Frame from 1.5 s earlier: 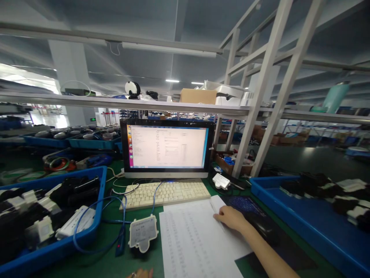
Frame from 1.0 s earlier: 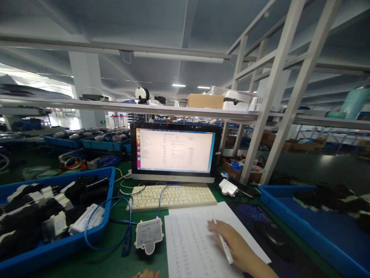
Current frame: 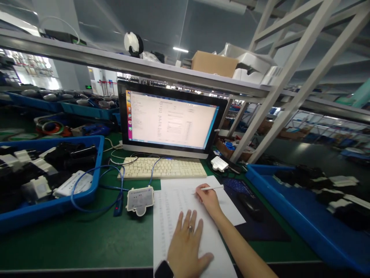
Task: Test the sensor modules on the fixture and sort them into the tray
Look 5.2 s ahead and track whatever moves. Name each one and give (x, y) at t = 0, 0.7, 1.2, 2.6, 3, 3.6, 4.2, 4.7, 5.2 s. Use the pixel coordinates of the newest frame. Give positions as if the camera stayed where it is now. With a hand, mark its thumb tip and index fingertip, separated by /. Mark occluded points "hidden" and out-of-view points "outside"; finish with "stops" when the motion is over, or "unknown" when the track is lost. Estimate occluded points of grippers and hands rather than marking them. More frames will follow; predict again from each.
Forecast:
white pen: (210, 188) (209, 189) (209, 189) (225, 191) (222, 189) (214, 187) (213, 188) (213, 188) (224, 186)
printed paper sheet: (186, 232) (185, 229) hidden (191, 222) stops
right hand: (196, 186)/(198, 189) (197, 190)/(201, 194) (198, 190)/(202, 194) (209, 182)/(214, 190) (206, 183)/(212, 191) (204, 189)/(208, 193) (203, 190)/(206, 193) (204, 189)/(207, 193) (212, 183)/(214, 188)

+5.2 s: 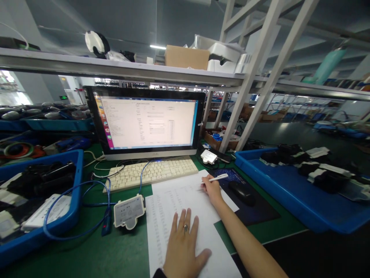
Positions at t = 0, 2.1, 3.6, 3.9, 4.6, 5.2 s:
white pen: (216, 178) hidden (199, 181) (199, 181) hidden hidden
white and black sensor module: hidden hidden hidden hidden (202, 170) (120, 217)
left hand: (206, 252)/(199, 217) outside unknown

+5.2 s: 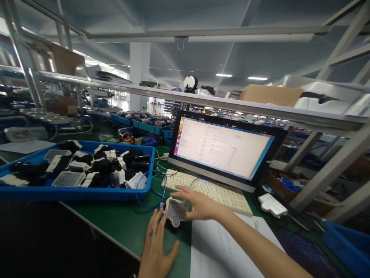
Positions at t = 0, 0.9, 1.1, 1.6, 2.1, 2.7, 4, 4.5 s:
white and black sensor module: (176, 211) (184, 212) (183, 206) stops
left hand: (170, 235)/(167, 213) (178, 224)/(185, 214) (178, 218)/(185, 208) stops
right hand: (188, 217)/(172, 196) (264, 216)/(258, 213) (264, 216)/(267, 230) (262, 212)/(265, 233) (261, 214)/(266, 233) stops

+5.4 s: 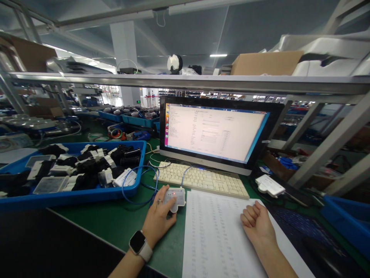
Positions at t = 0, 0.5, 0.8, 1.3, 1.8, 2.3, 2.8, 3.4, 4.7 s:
blue cable with test probe: hidden hidden hidden (153, 204) (153, 194) (168, 189) (166, 191) stops
left hand: (171, 210)/(176, 199) (170, 210)/(176, 197) (172, 210)/(175, 194) (153, 197)/(151, 197) (153, 200)/(152, 197) (167, 192)/(169, 184) (167, 195)/(170, 185) (167, 199)/(170, 188) (167, 199)/(170, 188)
right hand: (254, 197)/(260, 215) (254, 197)/(260, 215) (254, 197)/(261, 215) (254, 198)/(261, 216) (255, 197)/(261, 215) (255, 197)/(261, 216) (278, 206)/(281, 222) (312, 254)/(307, 237) (310, 252)/(302, 237)

